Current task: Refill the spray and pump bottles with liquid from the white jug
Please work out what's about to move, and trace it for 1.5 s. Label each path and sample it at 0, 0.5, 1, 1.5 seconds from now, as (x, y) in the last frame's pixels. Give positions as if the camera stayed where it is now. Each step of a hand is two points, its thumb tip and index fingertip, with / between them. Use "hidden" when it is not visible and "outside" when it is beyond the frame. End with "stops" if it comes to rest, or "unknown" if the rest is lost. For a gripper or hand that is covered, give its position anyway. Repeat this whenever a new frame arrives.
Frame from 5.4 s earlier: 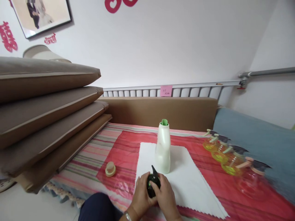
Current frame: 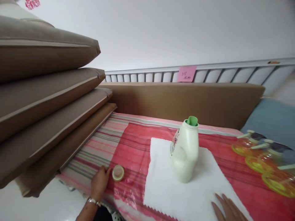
left hand: (110, 168)/(108, 173) (109, 168)/(107, 172) (135, 186)/(132, 178) outside

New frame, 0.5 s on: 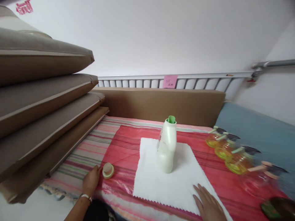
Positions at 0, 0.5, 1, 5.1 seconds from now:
dark green bottle: (279, 210) (279, 210) (279, 210) (285, 212)
left hand: (101, 167)/(100, 172) (125, 175)/(123, 171) (184, 196)/(180, 188) unknown
right hand: (197, 198)/(195, 188) (210, 198)/(198, 188) outside/(258, 198) (280, 210)/outside

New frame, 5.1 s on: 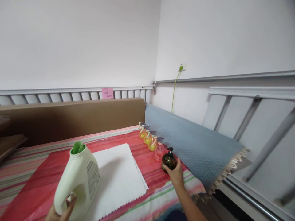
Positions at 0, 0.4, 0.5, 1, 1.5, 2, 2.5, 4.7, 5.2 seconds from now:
dark green bottle: (169, 163) (169, 160) (170, 162) (129, 203) outside outside outside hidden hidden
black pump head with tube: (171, 151) (170, 150) (172, 150) (129, 177) (87, 219) (93, 209) (87, 211) (26, 191) (34, 211)
right hand: (164, 164)/(177, 157) (164, 162)/(176, 155) (165, 161)/(176, 155) (130, 217)/(132, 180) outside/(96, 215) outside/(108, 206) outside/(108, 208) unknown

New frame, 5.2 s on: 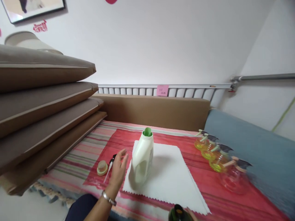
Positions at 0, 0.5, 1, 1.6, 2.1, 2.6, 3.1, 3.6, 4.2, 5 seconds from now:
dark green bottle: hidden (211, 216) (220, 163) (205, 153) (203, 149) (202, 147) (200, 147) (198, 145) (198, 147) (187, 203)
white jug: (142, 160) (148, 161) (159, 163) (159, 162) (159, 161) (160, 161) (161, 161) (161, 161) (157, 163) (140, 162)
left hand: (127, 156)/(126, 151) (139, 158)/(140, 150) (149, 159)/(154, 153) (150, 154)/(154, 150) (150, 153)/(154, 149) (150, 154)/(155, 148) (151, 155)/(156, 149) (150, 156)/(156, 150) (149, 157)/(154, 151) (132, 170)/(128, 159)

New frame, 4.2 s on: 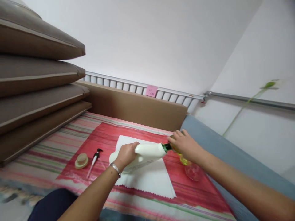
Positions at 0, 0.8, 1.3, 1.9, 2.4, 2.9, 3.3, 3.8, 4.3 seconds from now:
dark green bottle: (176, 144) (160, 190) (150, 197) (136, 207) (137, 208) (139, 201) stops
black pump head with tube: (98, 153) (98, 153) (102, 151) (89, 125) (125, 153) (136, 175) (129, 176) (131, 174) (134, 173)
white jug: (141, 156) (126, 155) (131, 152) stops
left hand: (133, 151)/(138, 146) (115, 163)/(112, 152) (104, 153)/(102, 150) (96, 130)/(93, 125) (129, 160)/(125, 151) (137, 186)/(139, 174) (137, 185)/(137, 175) (135, 186)/(134, 165) (135, 185)/(135, 161)
right hand: (180, 148)/(169, 140) (158, 193)/(164, 176) unknown

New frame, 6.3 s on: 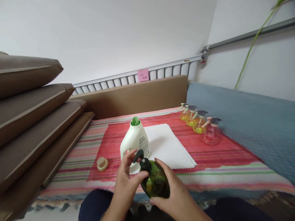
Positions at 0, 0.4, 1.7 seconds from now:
dark green bottle: (155, 180) (155, 186) (147, 193)
black pump head with tube: (142, 160) (142, 162) (135, 167)
left hand: (143, 168)/(134, 150) (148, 174)/(141, 152) (143, 186)/(139, 162)
right hand: (157, 197)/(156, 161) (157, 207)/(153, 163) (149, 213)/(143, 165)

